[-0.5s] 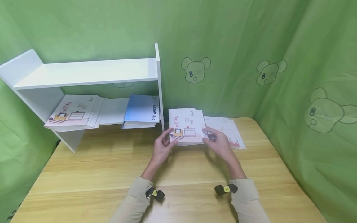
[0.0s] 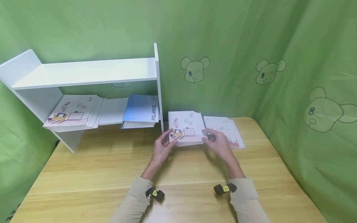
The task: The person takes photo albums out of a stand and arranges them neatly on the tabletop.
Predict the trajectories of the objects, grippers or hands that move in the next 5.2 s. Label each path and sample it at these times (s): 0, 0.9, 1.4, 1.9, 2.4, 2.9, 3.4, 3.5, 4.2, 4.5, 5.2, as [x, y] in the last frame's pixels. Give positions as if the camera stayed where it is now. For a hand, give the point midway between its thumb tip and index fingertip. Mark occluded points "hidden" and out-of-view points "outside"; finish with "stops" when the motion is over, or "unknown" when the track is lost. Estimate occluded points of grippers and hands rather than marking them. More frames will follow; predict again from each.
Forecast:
right hand: [211, 134] [211, 136] [210, 137] [210, 139] [208, 140] [207, 141] [205, 142] stops

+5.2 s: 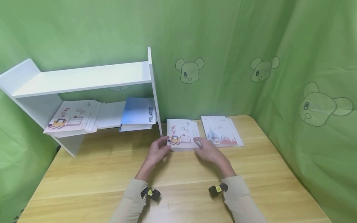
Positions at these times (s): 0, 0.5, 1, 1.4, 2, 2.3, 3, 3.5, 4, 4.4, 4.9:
left hand: [179, 141] [179, 141] [183, 139] [181, 137] [174, 132] [171, 131] [165, 129] [159, 127] [153, 125] [146, 124] [134, 121]
right hand: [202, 142] [203, 137] [203, 132] [201, 131] [199, 130] [197, 129] [194, 127] [190, 126] [184, 124] [179, 125] [176, 123]

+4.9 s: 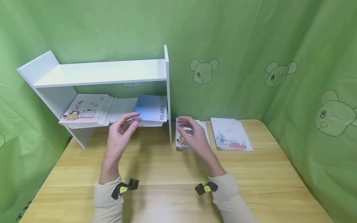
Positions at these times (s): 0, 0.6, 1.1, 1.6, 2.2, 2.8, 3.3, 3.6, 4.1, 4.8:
left hand: [147, 118] [140, 118] [138, 118] [139, 118] [142, 117] [145, 115] [146, 115] [145, 116] [146, 119] [145, 124]
right hand: [187, 123] [181, 121] [178, 119] [176, 118] [174, 117] [172, 116] [172, 117] [172, 117] [172, 120] [172, 124]

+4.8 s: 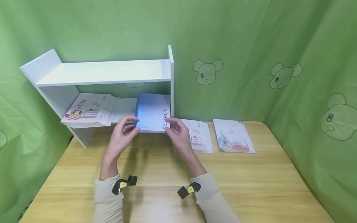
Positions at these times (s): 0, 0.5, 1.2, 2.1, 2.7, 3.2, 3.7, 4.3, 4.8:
blue Polaroid photo album: [153, 113] [154, 114] [154, 116] [155, 119] [154, 122] [154, 125] [155, 128] [155, 130] [155, 133]
left hand: [148, 125] [148, 126] [150, 129] [151, 133] [150, 133] [150, 136] [151, 139] [151, 143] [151, 146]
right hand: [175, 125] [175, 125] [177, 127] [177, 130] [177, 133] [177, 135] [178, 138] [178, 141] [179, 144]

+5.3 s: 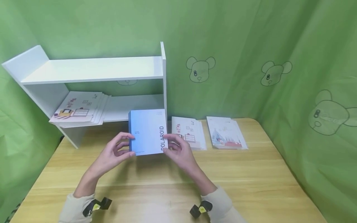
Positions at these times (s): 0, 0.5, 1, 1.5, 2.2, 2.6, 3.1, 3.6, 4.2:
blue Polaroid photo album: [148, 132] [151, 133] [154, 133] [157, 134] [161, 135] [164, 135] [167, 136] [170, 136] [174, 136]
left hand: [143, 146] [147, 147] [149, 148] [152, 148] [157, 148] [160, 148] [162, 149] [165, 148] [169, 149]
right hand: [173, 143] [176, 145] [178, 145] [181, 146] [186, 146] [188, 146] [191, 148] [194, 148] [197, 148]

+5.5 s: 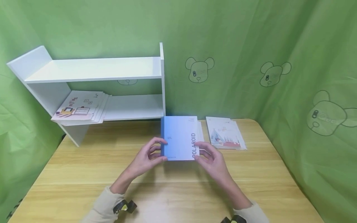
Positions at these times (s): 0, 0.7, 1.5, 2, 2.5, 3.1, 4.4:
blue Polaroid photo album: [180, 138] [185, 140] [189, 143] [192, 145] [195, 145] [197, 145] [208, 150]
left hand: [176, 151] [180, 152] [186, 153] [188, 154] [191, 154] [194, 154] [204, 158]
right hand: [203, 151] [208, 152] [213, 155] [215, 156] [218, 156] [220, 157] [230, 161]

